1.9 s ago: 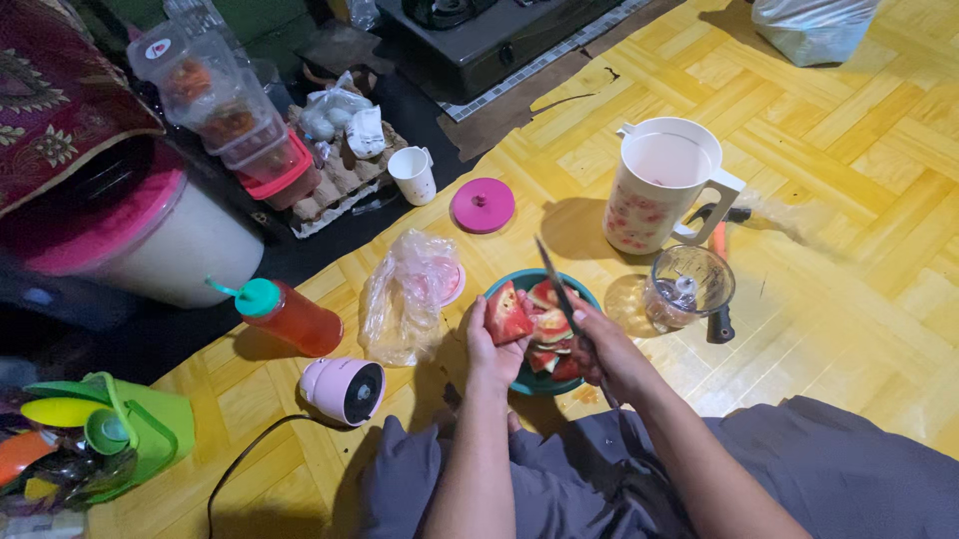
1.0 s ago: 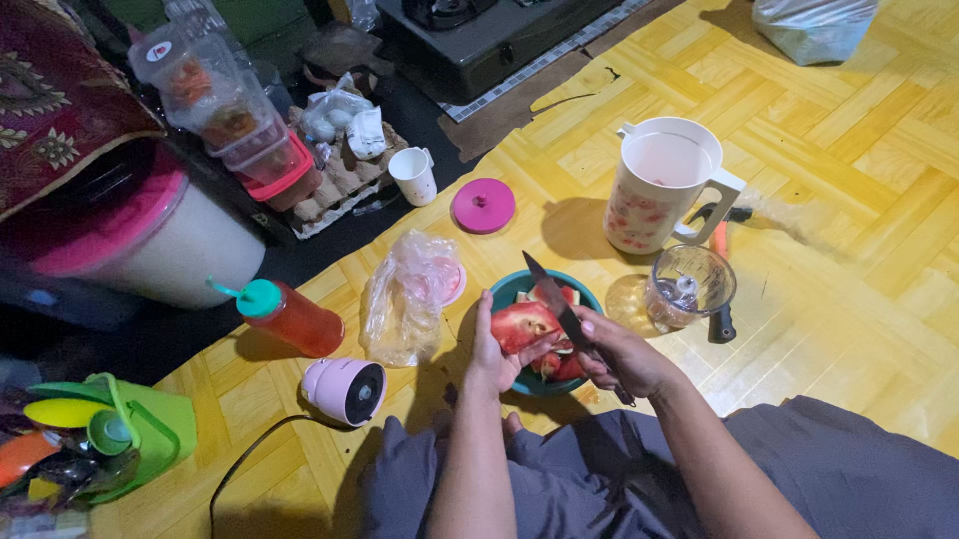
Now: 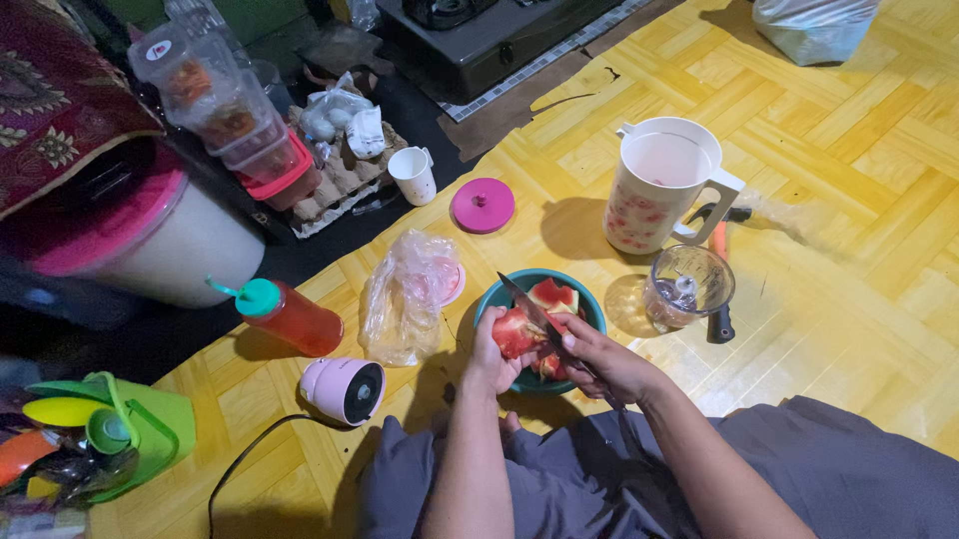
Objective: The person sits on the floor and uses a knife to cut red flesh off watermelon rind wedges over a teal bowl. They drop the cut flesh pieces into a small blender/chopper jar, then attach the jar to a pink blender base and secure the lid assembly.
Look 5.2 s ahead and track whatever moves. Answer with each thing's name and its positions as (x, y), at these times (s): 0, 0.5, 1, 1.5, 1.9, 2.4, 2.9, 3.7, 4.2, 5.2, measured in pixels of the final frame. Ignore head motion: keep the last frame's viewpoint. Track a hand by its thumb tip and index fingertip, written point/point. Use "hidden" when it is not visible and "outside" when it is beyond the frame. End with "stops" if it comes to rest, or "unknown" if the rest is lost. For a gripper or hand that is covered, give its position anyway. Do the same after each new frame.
black-handled kitchen knife: (559, 332) (543, 347) (550, 340) (547, 324) (563, 309) (560, 320) (563, 324) (674, 296) (661, 309) (566, 321)
large red watermelon piece: (515, 332) (509, 324) (511, 327) (521, 326) (520, 316) (517, 325) (523, 333) (527, 331) (530, 328) (533, 325)
clear chopper jar: (688, 286) (688, 286) (688, 286) (688, 286) (688, 286) (688, 286) (688, 286) (686, 289) (683, 288) (639, 312)
left hand: (500, 307)/(529, 309) (481, 303)/(521, 303) (491, 302)/(516, 297) (502, 307)/(518, 294) (495, 306)/(510, 288) (497, 304)/(514, 288) (513, 310)/(525, 294) (513, 306)/(524, 298) (522, 308)/(523, 301) (528, 313)/(531, 294)
right hand: (564, 336)/(543, 319) (542, 348)/(540, 296) (542, 348)/(540, 301) (544, 329)/(541, 298) (576, 307)/(555, 294) (566, 320)/(551, 292) (561, 327)/(553, 291) (676, 283)/(668, 275) (649, 310)/(660, 309) (566, 330)/(564, 299)

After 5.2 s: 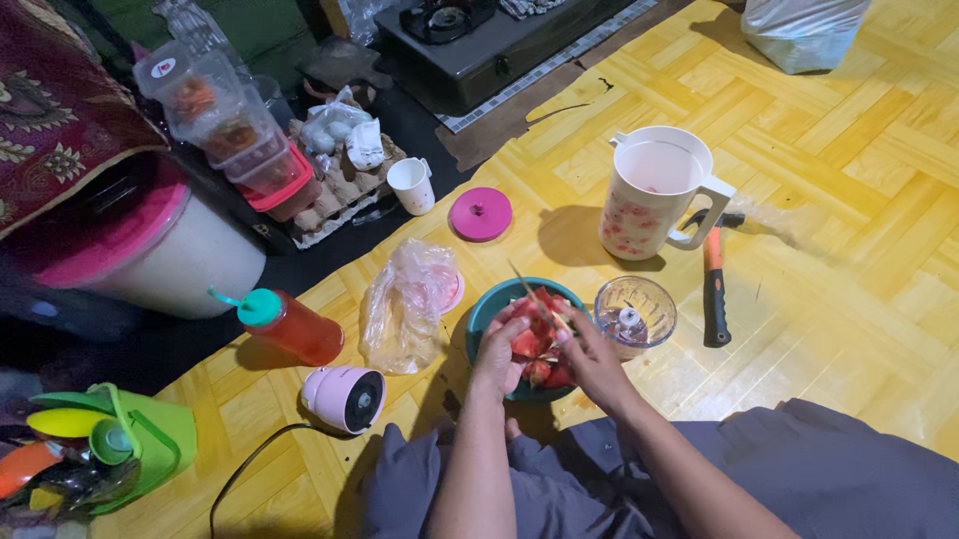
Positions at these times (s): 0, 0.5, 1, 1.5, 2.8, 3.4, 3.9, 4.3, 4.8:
black-handled kitchen knife: (560, 325) (562, 326) (620, 320) (576, 336) (610, 321) (639, 319) (560, 332) (565, 324) (599, 318)
left hand: (524, 318)/(527, 299) (537, 327)/(539, 307) (515, 314)/(523, 304) (497, 306)/(509, 298) (499, 310)/(515, 300) (526, 320)/(519, 296) (549, 335)/(546, 305) (555, 340)/(556, 316) (548, 337)/(534, 306)
right hand: (561, 334)/(558, 303) (557, 329)/(553, 305) (625, 307)/(617, 292) (563, 329)/(556, 307) (612, 311)/(603, 288) (619, 307)/(617, 282) (563, 345)/(556, 300) (563, 338)/(556, 301) (596, 317)/(590, 284)

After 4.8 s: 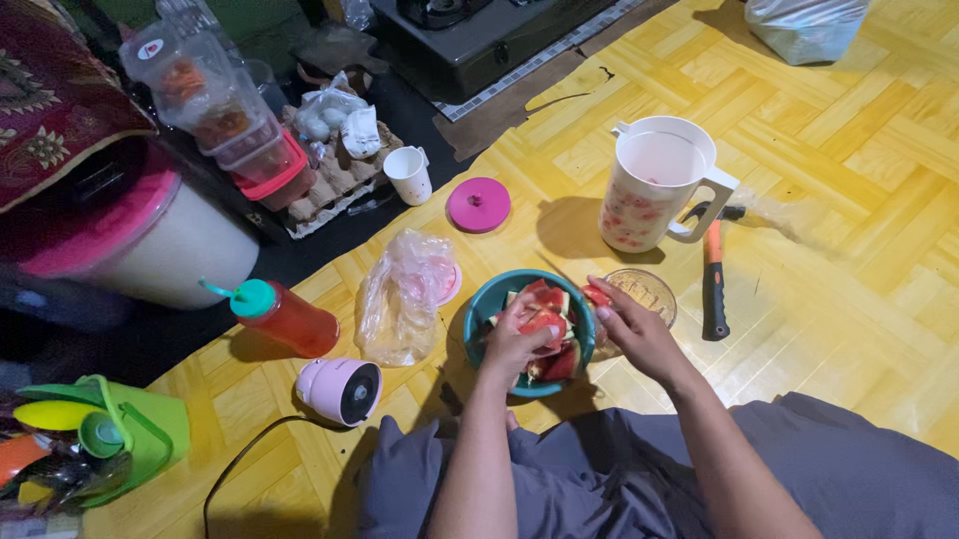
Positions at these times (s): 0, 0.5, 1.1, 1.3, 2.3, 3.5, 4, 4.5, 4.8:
black-handled kitchen knife: (602, 311) (584, 309) (568, 324) (568, 324) (577, 323) (600, 307) (610, 317) (558, 323) (559, 322)
large red watermelon piece: (542, 326) (545, 340) (530, 348) (530, 349) (525, 310) (527, 307) (525, 308) (525, 316) (526, 315)
left hand: (549, 330)/(536, 298) (554, 322)/(555, 324) (535, 326)/(538, 330) (534, 327)/(537, 330) (526, 315)/(521, 290) (527, 308)/(525, 288) (536, 316)/(523, 285) (539, 327)/(526, 282) (538, 329)/(527, 283)
right hand: (599, 310)/(593, 277) (575, 318)/(565, 282) (574, 336)/(546, 303) (573, 336)/(547, 302) (564, 326)/(557, 296) (601, 302)/(601, 279) (602, 306)/(604, 281) (560, 334)/(551, 299) (557, 333)/(546, 302)

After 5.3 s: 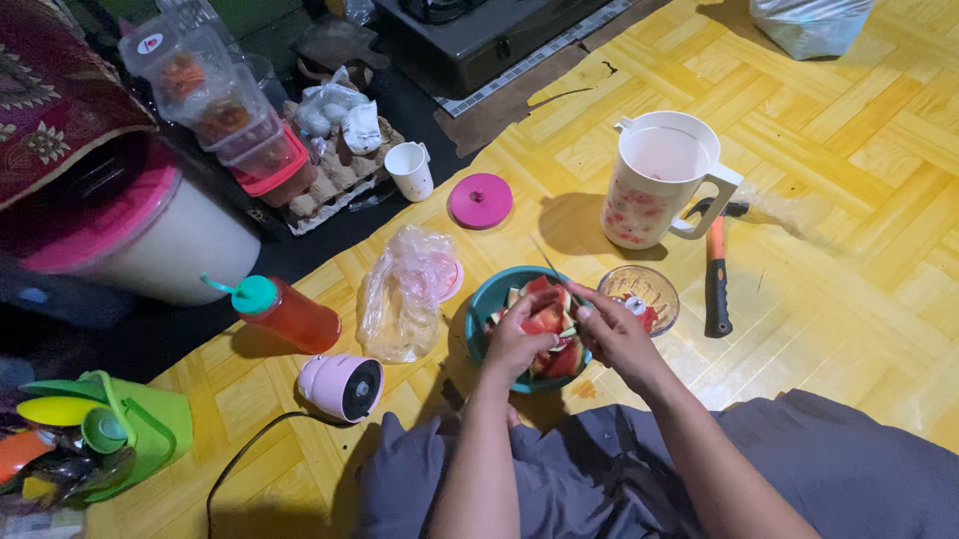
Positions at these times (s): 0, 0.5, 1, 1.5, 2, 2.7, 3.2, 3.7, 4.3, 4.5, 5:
black-handled kitchen knife: (578, 305) (589, 316) (570, 325) (559, 326) (565, 319) (557, 310) (558, 313) (617, 308) (553, 316) stops
large red watermelon piece: (539, 320) (532, 313) (508, 310) (520, 311) (531, 315) (528, 301) (531, 304) (533, 303) (529, 295) (528, 295) (538, 297)
left hand: (557, 340)/(556, 293) (548, 322)/(528, 287) (522, 306)/(510, 290) (538, 320)/(534, 287) (547, 323)/(546, 296) (540, 307)/(537, 285) (542, 309)/(541, 283) (525, 299)/(536, 283) (527, 300)/(532, 279) (529, 300)/(531, 278) (531, 303)/(538, 284)
right hand: (581, 311)/(566, 287) (586, 306)/(575, 283) (561, 343)/(580, 335) (557, 330)/(552, 292) (561, 319)/(559, 289) (566, 320)/(556, 293) (559, 323)/(558, 291) (615, 304)/(615, 285) (555, 329)/(546, 301) (551, 330)/(547, 300) (551, 326)/(549, 291)

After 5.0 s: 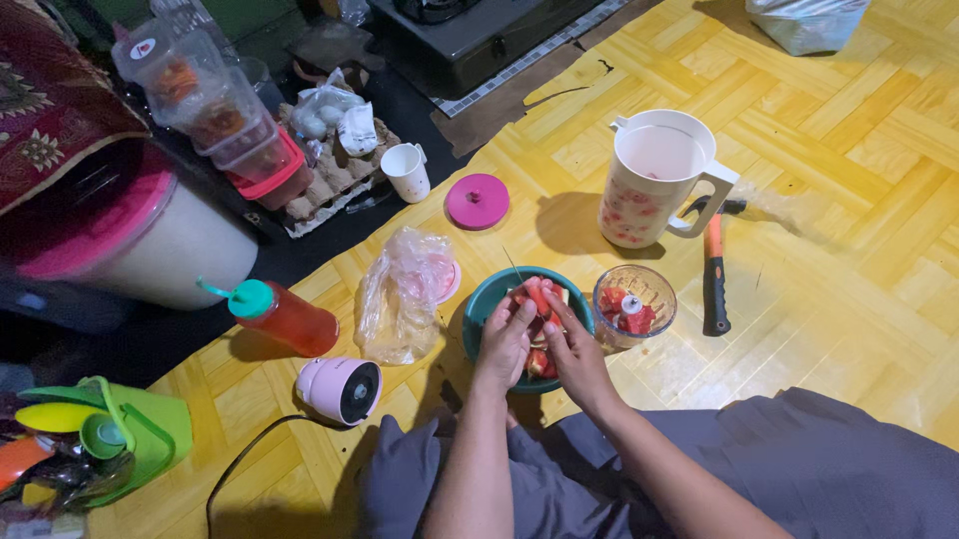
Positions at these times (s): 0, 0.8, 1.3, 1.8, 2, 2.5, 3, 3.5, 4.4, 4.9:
black-handled kitchen knife: (547, 314) (564, 321) (626, 297) (658, 299) (658, 295) (654, 300) (654, 300) (654, 300) (654, 300) (672, 264)
left hand: (526, 303)/(533, 283) (505, 308)/(501, 294) (537, 353)/(522, 350) (537, 351)/(518, 337) (539, 354)/(511, 336) (511, 342)/(505, 343) (512, 336)/(509, 348) (518, 344)/(504, 343) (524, 347)/(510, 346) (555, 301)/(554, 302)
right hand: (546, 326)/(545, 291) (565, 324)/(559, 315) (611, 309)/(627, 284) (645, 305)/(657, 280) (644, 296)/(657, 271) (499, 305)/(511, 297) (493, 301)/(509, 288) (489, 309)/(506, 284) (505, 291)/(514, 286) (633, 271)/(649, 275)

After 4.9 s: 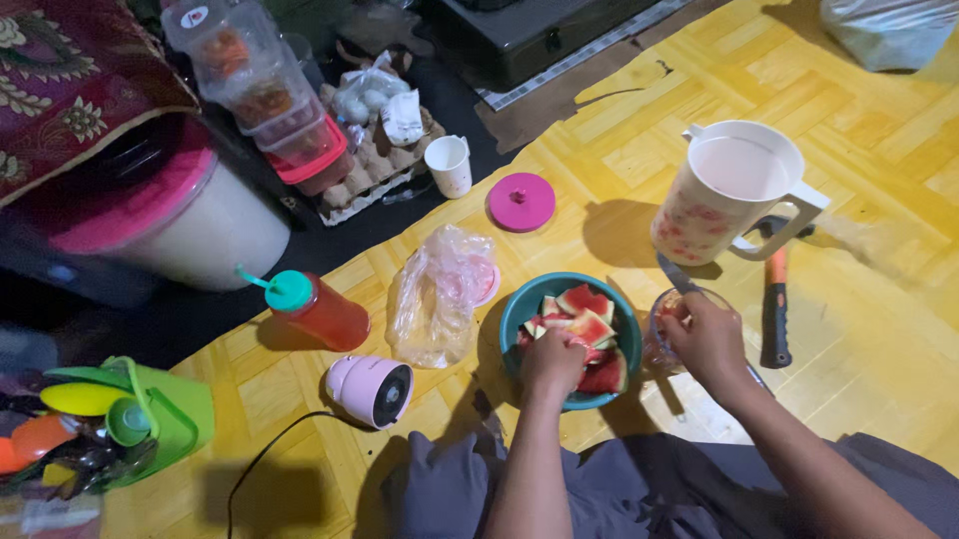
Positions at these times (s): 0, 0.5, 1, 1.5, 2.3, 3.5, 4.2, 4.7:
black-handled kitchen knife: (707, 314) (765, 277) (750, 270) (718, 282) stops
clear chopper jar: (686, 331) (686, 331) (686, 331) (683, 282) (680, 289) (660, 288) (659, 331) (661, 309)
pink blender motor base: (369, 389) (369, 389) (369, 389) (369, 389) (369, 389) (371, 392) (457, 331) (581, 242)
left hand: (576, 344)/(574, 344) (659, 303)/(655, 301) (657, 303)/(653, 288) (671, 312)/(662, 290) (680, 327)/(676, 308) (361, 400)/(315, 394) (452, 327)/(375, 317) (577, 290)/(492, 241)
right hand: (662, 317)/(679, 322) (769, 300)/(756, 291) (738, 297)/(743, 266) (710, 300)/(708, 276) (710, 306)/(708, 295) (684, 305)/(670, 293) (676, 325)/(665, 331) (688, 296)/(676, 304)

